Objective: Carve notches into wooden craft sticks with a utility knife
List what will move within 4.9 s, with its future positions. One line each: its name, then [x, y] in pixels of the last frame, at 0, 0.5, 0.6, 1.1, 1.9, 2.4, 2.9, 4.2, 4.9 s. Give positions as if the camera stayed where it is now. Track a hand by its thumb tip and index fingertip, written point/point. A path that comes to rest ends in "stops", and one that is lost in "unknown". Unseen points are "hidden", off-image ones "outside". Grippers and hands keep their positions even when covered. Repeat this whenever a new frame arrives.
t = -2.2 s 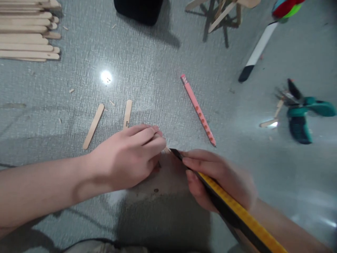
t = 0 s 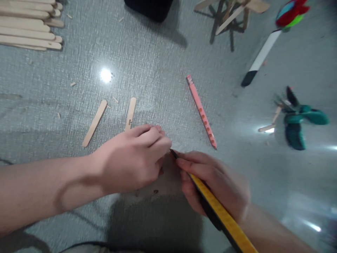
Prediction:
yellow and black utility knife: [217, 210] [221, 211] [226, 210] [230, 206] [223, 210] [217, 208] hidden [231, 206] [228, 205]

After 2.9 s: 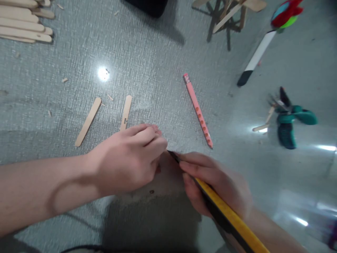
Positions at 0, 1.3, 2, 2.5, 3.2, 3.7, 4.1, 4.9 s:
yellow and black utility knife: hidden [225, 207] [223, 206] [218, 213] [214, 215] [211, 213] [210, 213] [222, 211]

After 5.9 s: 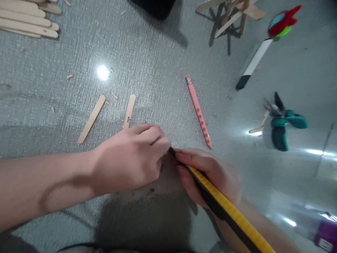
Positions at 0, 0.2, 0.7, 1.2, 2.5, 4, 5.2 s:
right hand: [182, 165]/[177, 160] [181, 165]/[175, 161] [181, 165]/[175, 159] [180, 166]/[173, 163] [187, 169]/[181, 162] [180, 165]/[176, 160] [177, 165]/[170, 163]

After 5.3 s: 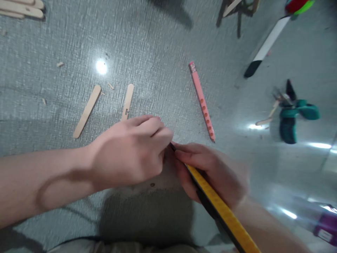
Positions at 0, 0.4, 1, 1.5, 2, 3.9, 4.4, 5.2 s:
yellow and black utility knife: [220, 203] [217, 205] [219, 205] [228, 201] hidden hidden hidden [285, 199]
left hand: [161, 146]/[157, 144] [163, 143]/[163, 142] [163, 143]/[162, 142] [164, 145]/[157, 146] [163, 146]/[154, 149] [163, 145]/[158, 144] [162, 145]/[157, 147] [165, 156]/[158, 143]

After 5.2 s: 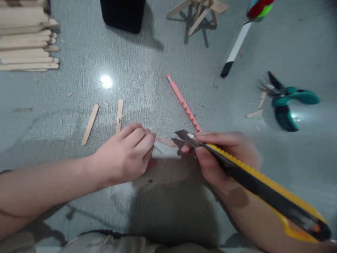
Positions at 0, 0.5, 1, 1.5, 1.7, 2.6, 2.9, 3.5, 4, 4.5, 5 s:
yellow and black utility knife: [247, 179] [274, 168] [268, 168] [253, 183] [233, 181] [215, 175] [213, 175] [212, 176] [206, 179] [206, 179] [211, 176]
notched wooden craft stick: [164, 141] [162, 144] [159, 148] [158, 139] stops
left hand: [156, 155]/[151, 144] [156, 136]/[167, 138] [167, 139]/[170, 140] [142, 135]/[149, 131] [139, 147]/[151, 136] [144, 145]/[154, 135] [145, 145]/[155, 135] [146, 144]/[155, 136] [149, 143]/[156, 137] [149, 139]/[154, 136] [150, 141]/[152, 138]
right hand: [193, 148]/[195, 139] [213, 133]/[211, 126] [197, 131]/[207, 128] [188, 153]/[185, 147] [178, 149]/[173, 147] [172, 148]/[166, 142] [171, 150]/[164, 142] [171, 149]/[165, 143] [170, 152]/[162, 144] [169, 149]/[164, 149] [174, 148]/[169, 145]

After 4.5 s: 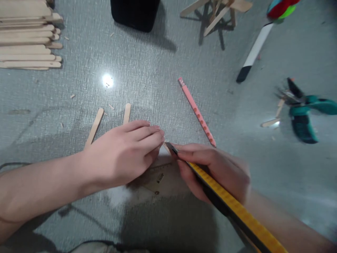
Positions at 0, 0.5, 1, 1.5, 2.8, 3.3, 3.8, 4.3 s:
yellow and black utility knife: [229, 201] [235, 198] [232, 197] [231, 198] [229, 198] [222, 204] [222, 206] [229, 204]
left hand: [159, 148]/[163, 144] [160, 150]/[161, 146] [160, 150]/[161, 147] [160, 151]/[154, 151] [159, 146]/[157, 151] [159, 153]/[154, 153] [160, 147]/[157, 149] [161, 149]/[158, 147]
right hand: [180, 160]/[176, 160] [186, 159]/[182, 156] [185, 158]/[180, 154] [184, 159]/[180, 155] [183, 160]/[177, 156] [180, 161]/[173, 163] [181, 165]/[174, 162] [185, 164]/[180, 162]

